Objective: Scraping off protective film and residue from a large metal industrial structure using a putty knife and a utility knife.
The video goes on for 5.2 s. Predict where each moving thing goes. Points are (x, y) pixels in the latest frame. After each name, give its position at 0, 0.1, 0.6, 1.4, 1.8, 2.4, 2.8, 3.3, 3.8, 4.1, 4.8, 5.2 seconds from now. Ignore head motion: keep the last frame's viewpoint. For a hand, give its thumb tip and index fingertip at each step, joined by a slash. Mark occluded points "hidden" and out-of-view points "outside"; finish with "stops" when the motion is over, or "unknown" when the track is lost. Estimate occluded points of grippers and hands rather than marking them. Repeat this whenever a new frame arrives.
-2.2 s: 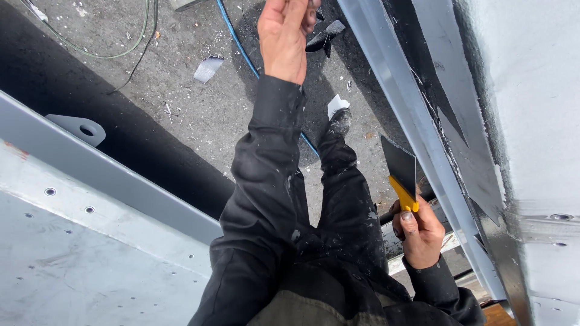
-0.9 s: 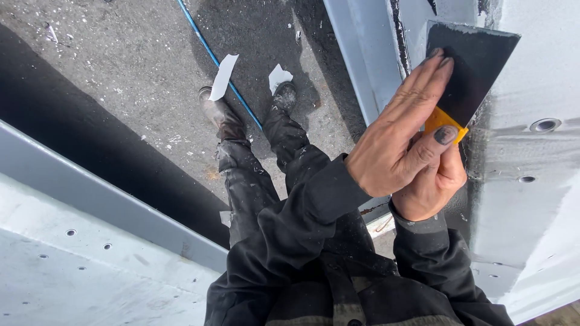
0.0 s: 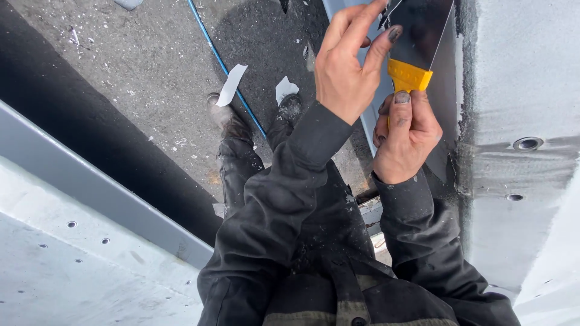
putty knife with yellow handle: (411, 67) (408, 57) (414, 26) (399, 95) (409, 135) (414, 114) (414, 94) (387, 89) (402, 36) (417, 128) (406, 143) (378, 149)
wide grey piece of protective film: (390, 13) (394, 0) outside outside hidden hidden hidden hidden hidden hidden hidden hidden
left hand: (389, 31)/outside (387, 21)/outside (359, 25)/(364, 10) (258, 40)/(260, 22) outside (291, 73)/(275, 37) (329, 71)/(332, 61) (320, 73)/(331, 60) (330, 72)/(345, 66) (370, 55)/(369, 47) (383, 37)/(380, 32) (325, 32)/(335, 46)
right hand: (401, 95)/(390, 98) (399, 88)/(388, 89) (404, 57)/(409, 32) (389, 125)/(388, 109) (404, 160)/(404, 143) (409, 138)/(404, 123) (405, 116)/(395, 118) (380, 112)/(392, 86) (394, 84)/(382, 86) (409, 149)/(399, 149) (403, 168)/(412, 145) (385, 168)/(377, 164)

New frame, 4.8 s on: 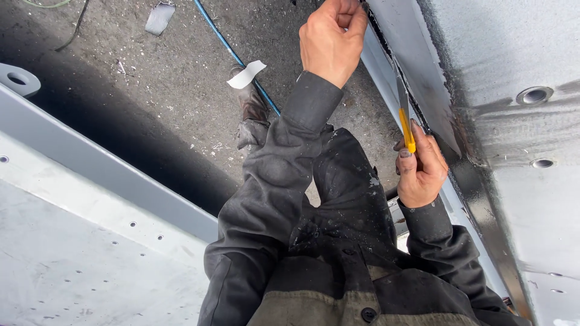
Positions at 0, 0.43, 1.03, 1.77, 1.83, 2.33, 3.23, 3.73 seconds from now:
putty knife with yellow handle: (405, 120) (380, 131) (377, 119) (382, 94) (380, 81) (333, 1) (348, 20) outside
left hand: (358, 13)/(356, 8) (301, 20)/(317, 32) (369, 95)/(369, 89) (374, 72)/(380, 67) (372, 68)/(377, 60) outside outside outside
right hand: (404, 147)/(413, 122) (390, 150)/(382, 147) (376, 127)/(375, 129) (376, 109)/(382, 110) (375, 108)/(381, 104) (328, 29)/(331, 20) (341, 47)/(339, 38) (342, 18)/(339, 26)

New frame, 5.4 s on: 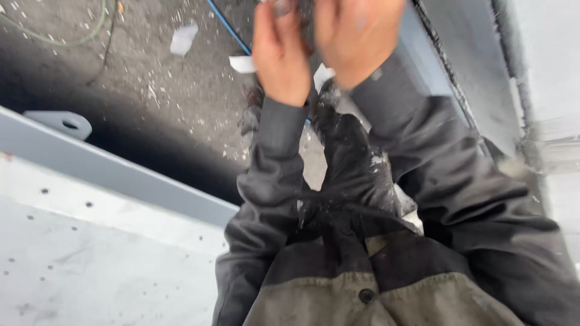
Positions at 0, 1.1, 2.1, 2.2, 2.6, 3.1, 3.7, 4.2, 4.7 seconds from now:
putty knife with yellow handle: hidden (432, 138) (457, 129) (455, 121) (456, 106) (429, 33) outside (421, 27) (425, 26)
left hand: (297, 27)/(297, 12) (391, 30)/(375, 1) (373, 94)/(378, 87) (366, 99)/(380, 81) (381, 102)/(388, 81) (326, 83)/(327, 67) (276, 50)/(280, 35) outside (342, 3)/(347, 0)
right hand: outside (424, 155)/(425, 146) (446, 146)/(455, 127) (443, 134)/(448, 123) (442, 113)/(441, 104) (418, 58)/(415, 62) (405, 25)/(402, 16) (420, 52)/(429, 19) (415, 45)/(420, 24)

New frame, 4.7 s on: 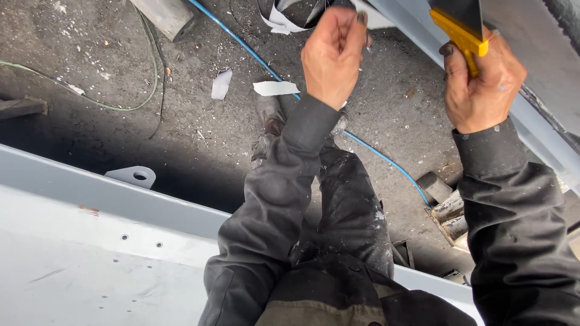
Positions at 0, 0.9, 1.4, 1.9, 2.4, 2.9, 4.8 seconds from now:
putty knife with yellow handle: (460, 27) (428, 27) (429, 69) (384, 45) (372, 18) (376, 36) hidden
left hand: (356, 30)/(362, 27) (296, 28)/(307, 23) outside (295, 46)/(298, 44) (342, 23)/(344, 22) (348, 34)/(349, 34) outside
right hand: (452, 50)/(453, 28) (418, 50)/(410, 46) (426, 91)/(423, 92) (394, 71)/(384, 72) (371, 26)/(370, 54) (375, 41)/(372, 73) outside

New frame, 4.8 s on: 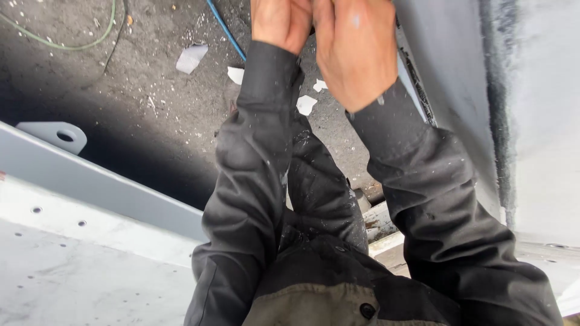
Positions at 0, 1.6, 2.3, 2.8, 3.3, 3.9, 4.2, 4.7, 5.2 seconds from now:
putty knife with yellow handle: hidden outside outside (359, 33) outside (352, 97) (337, 69) outside outside
left hand: outside outside outside (347, 1)/(357, 10) outside outside outside (84, 47)/(105, 54) (67, 25)/(66, 8)
right hand: (328, 11)/(328, 5) outside outside (346, 59)/(341, 51) outside (350, 112)/(341, 116) (336, 85)/(324, 85) outside outside

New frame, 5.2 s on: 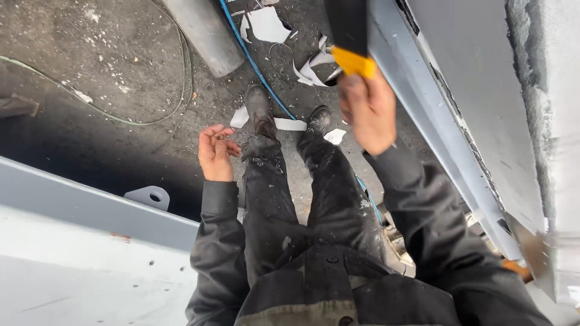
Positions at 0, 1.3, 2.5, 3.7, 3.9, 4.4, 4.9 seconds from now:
putty knife with yellow handle: (353, 56) (256, 14) (438, 167) (442, 152) (433, 126) (442, 154) (446, 151)
left hand: (217, 139)/(218, 129) (223, 145)/(237, 152) (415, 152)/(414, 144) (407, 131)/(406, 123) (394, 122)/(393, 110) (409, 138)/(407, 137) (414, 139)/(414, 135)
right hand: (349, 82)/(339, 78) (279, 52)/(278, 27) (446, 177)/(436, 170) (448, 171)/(446, 158) (447, 153)/(443, 141) (457, 172)/(450, 161) (461, 170)/(457, 157)

